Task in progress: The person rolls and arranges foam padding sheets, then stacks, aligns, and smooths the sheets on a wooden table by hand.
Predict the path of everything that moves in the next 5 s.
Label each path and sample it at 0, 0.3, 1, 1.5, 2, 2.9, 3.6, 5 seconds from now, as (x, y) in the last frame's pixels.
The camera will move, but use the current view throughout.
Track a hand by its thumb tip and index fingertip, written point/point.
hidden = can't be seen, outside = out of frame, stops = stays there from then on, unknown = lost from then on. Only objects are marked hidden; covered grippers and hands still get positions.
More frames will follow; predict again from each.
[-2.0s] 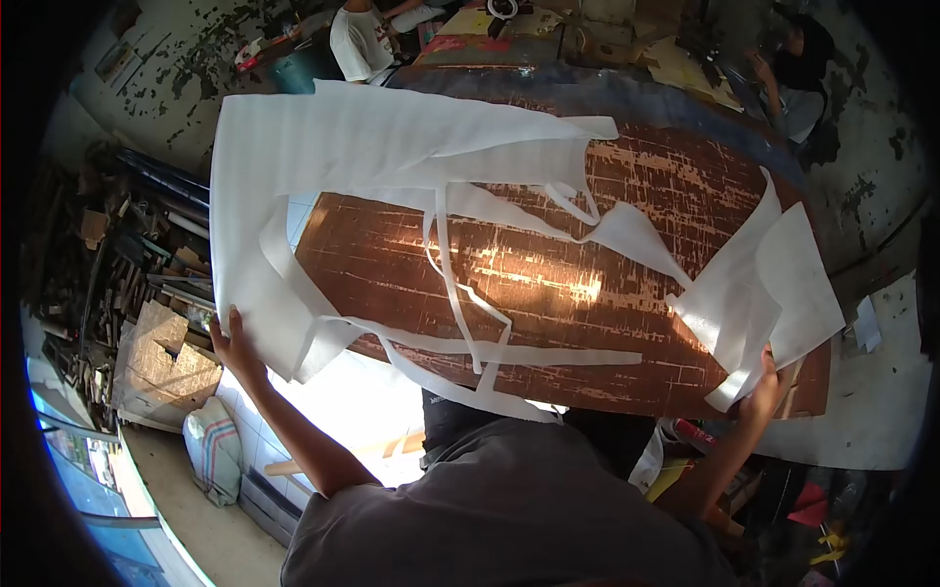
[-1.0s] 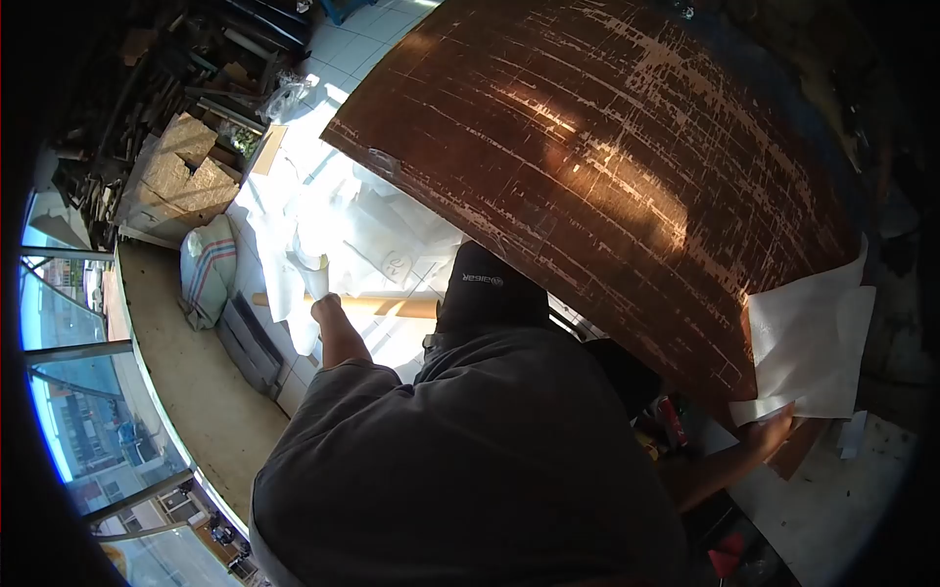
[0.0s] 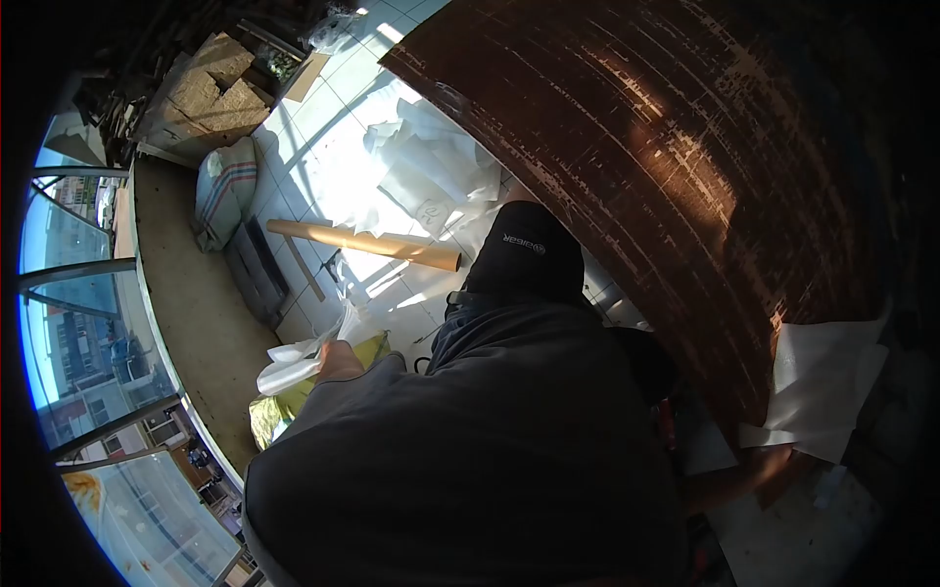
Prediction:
large cut-out white foam scrap: (305, 357) (328, 339) (428, 300) (428, 300) hidden hidden hidden hidden
white foam sheet with pen marks: (833, 396) (834, 399) (841, 392) (847, 415) (851, 320) (763, 292) (740, 287) (719, 290)
plain white foam sheet: (803, 355) (802, 357) (803, 349) (817, 322) (769, 273) (719, 162) (714, 143) hidden
left hand: (325, 338)/(321, 357) (341, 320)/(335, 340) (359, 245)/(338, 251) (418, 200)/(404, 213) (324, 164)/(313, 172) (726, 217)/(721, 186) (684, 249)/(698, 175) (728, 229)/(731, 171)
right hand: (794, 434)/(790, 428) (789, 436)/(791, 433) (800, 432)/(804, 424) (803, 407)/(809, 401) (817, 370)/(829, 358) (766, 343)/(814, 335) (773, 351)/(780, 341) (758, 334)/(765, 328)

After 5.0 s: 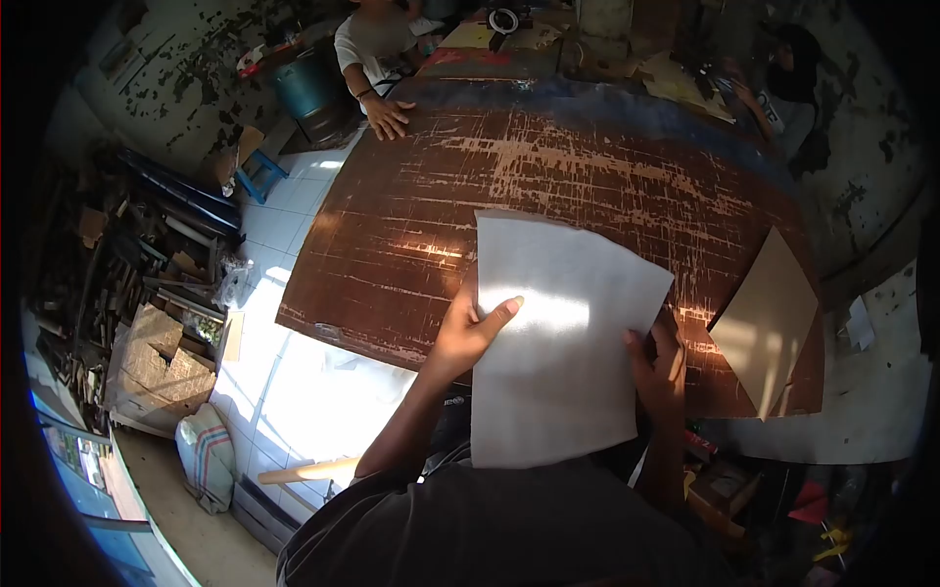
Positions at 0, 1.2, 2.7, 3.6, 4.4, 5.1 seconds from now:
white foam sheet with pen marks: (561, 340) (587, 343) (576, 318) (578, 339) (590, 320) (572, 340)
left hand: (521, 303)/(506, 260) (552, 348)/(564, 294) (521, 403)/(569, 381) (580, 348)/(599, 316) (598, 266)/(610, 248) (587, 295)/(601, 271)
right hand: (629, 336)/(636, 325) (659, 293)/(679, 255) (643, 314)/(655, 265) (649, 335)/(643, 315) (652, 324)/(661, 299) (640, 347)/(651, 323)

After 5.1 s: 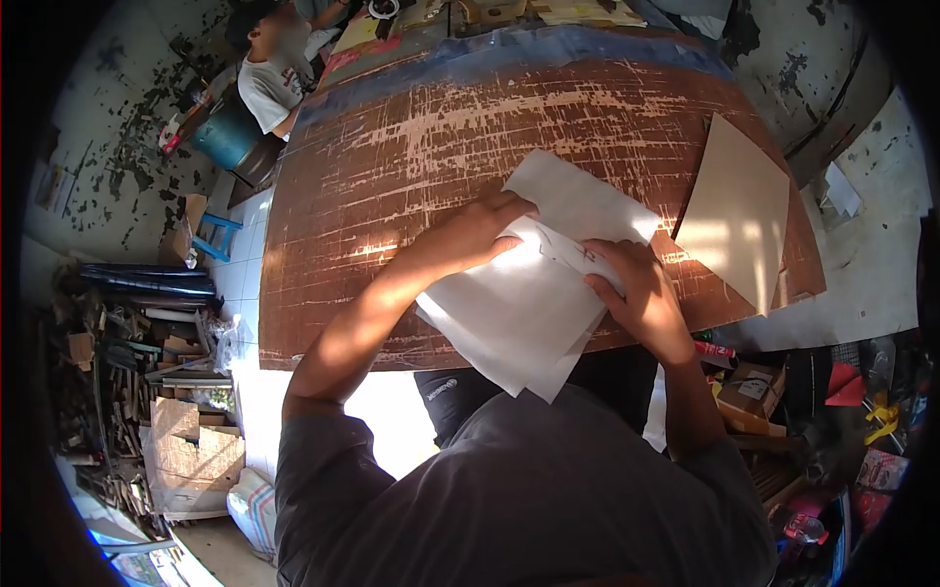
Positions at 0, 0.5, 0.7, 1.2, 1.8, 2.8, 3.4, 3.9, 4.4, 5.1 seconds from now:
white foam sheet with pen marks: (521, 293) (511, 303) (517, 298) (522, 313) (514, 337) (528, 294) (527, 255) (529, 287) (528, 353) (602, 218)
left hand: (522, 243)/(531, 214) (503, 258)/(512, 238) (503, 262)/(516, 239) (495, 301)/(510, 272) (496, 340)/(506, 303) (543, 359)/(549, 262) (552, 316)/(498, 226) (557, 301)/(502, 257) (563, 284)/(522, 207) (706, 450)/(717, 480)
right hand: (594, 279)/(598, 251) (571, 301)/(572, 273) (571, 298)/(581, 258) (553, 329)/(558, 298) (542, 360)/(530, 316) (655, 332)/(579, 181) (567, 269)/(581, 247) (553, 291)/(575, 273) (504, 396)/(585, 296) outside

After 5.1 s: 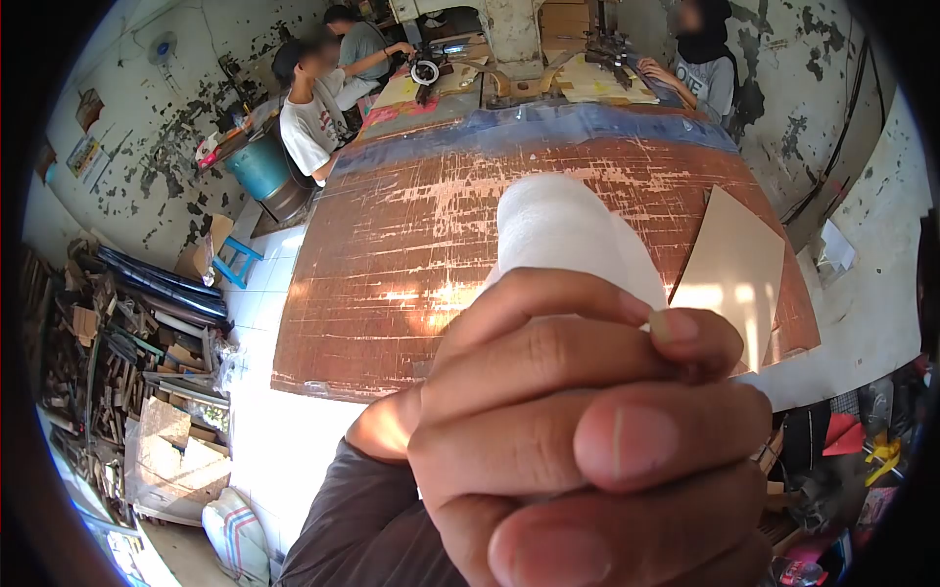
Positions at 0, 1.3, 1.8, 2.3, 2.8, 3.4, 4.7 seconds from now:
white foam sheet with pen marks: (566, 242) (575, 265) (569, 263) (584, 265) (593, 425) (478, 300) (527, 333)
left hand: (655, 410)/(656, 410) (625, 439)/(626, 434) (626, 438)/(626, 427) (669, 453)/(675, 445) (613, 376)/(604, 353) (488, 281)/(464, 251) (524, 340)/(469, 248)
right hand: (518, 501)/(705, 532) (375, 548)/outside (388, 534)/(526, 585) (457, 499)/(591, 532) (483, 403)/(573, 368) (527, 374)/(536, 303) (530, 414)/(530, 335)

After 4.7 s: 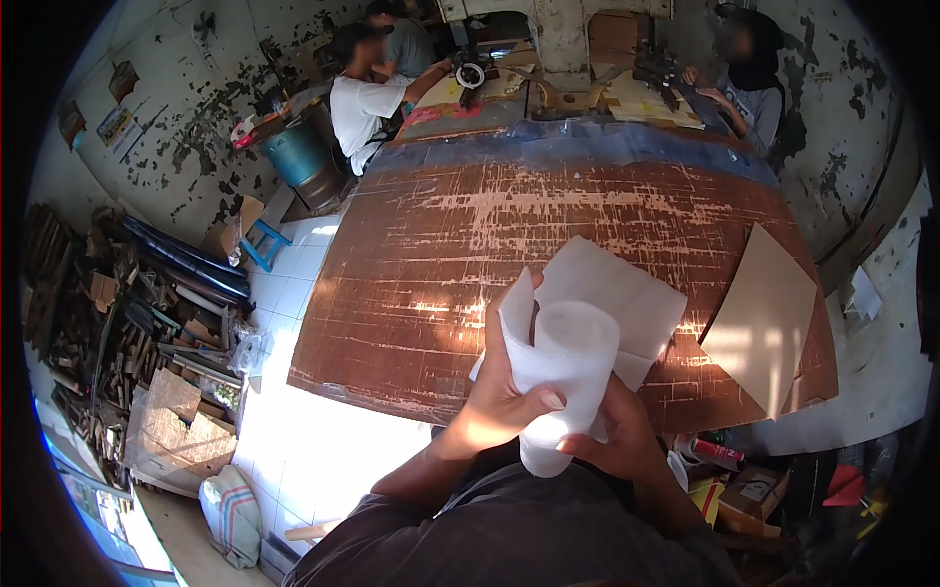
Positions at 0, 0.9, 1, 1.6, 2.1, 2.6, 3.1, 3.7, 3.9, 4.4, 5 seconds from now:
white foam sheet with pen marks: (562, 374) (603, 390) (607, 394) (584, 377) (578, 346) (572, 346) (582, 338) (588, 336) (585, 337) (573, 334) (575, 335)
left hand: (562, 388)/(512, 278) (530, 362)/(494, 342) (526, 364)/(491, 344) (486, 363)/(455, 348) (497, 378)/(471, 355) (543, 384)/(548, 343) (595, 408)/(603, 359) (602, 408)/(608, 357) (610, 397)/(615, 345) (620, 390)/(618, 342) (624, 392)/(621, 345)
right hand: (555, 453)/(564, 372) (690, 420)/(660, 354) (694, 419)/(667, 349) (695, 362)/(710, 320) (640, 265)/(637, 239) (611, 271)/(609, 251) (610, 267)/(610, 246) (615, 258)/(619, 243) (615, 259)/(623, 246) (616, 260)/(628, 249) (635, 269)/(655, 268)

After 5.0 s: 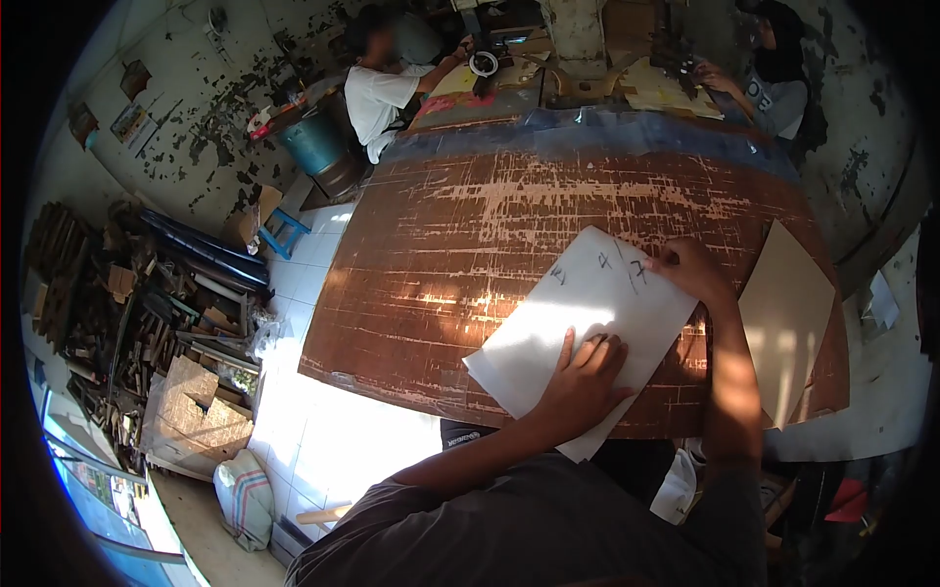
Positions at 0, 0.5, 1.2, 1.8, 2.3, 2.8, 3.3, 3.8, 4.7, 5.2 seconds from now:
white foam sheet with pen marks: (582, 332) (583, 336) (587, 331) (564, 369) (567, 331) (582, 317) stops
plain white foam sheet: hidden hidden hidden hidden (524, 432) (549, 427) (579, 409) (582, 397) (586, 398) (589, 401)
left hand: (628, 392)/(628, 345) (628, 397)/(635, 351) (621, 391)/(628, 346) (614, 311)/(613, 250) (583, 238)/(556, 229) (568, 229)/(549, 229) (551, 215)/(531, 222) (556, 224)/(534, 217) (583, 259)/(589, 250) (607, 299)/(593, 252)
right hand: (646, 265)/(667, 264) (643, 266)/(660, 263) (643, 268)/(638, 261) (614, 301)/(602, 291) (639, 234)/(630, 251) (616, 269)/(606, 249) (618, 289)/(607, 276) (629, 261)/(627, 273) (621, 293)/(630, 280) (623, 291)/(630, 280)

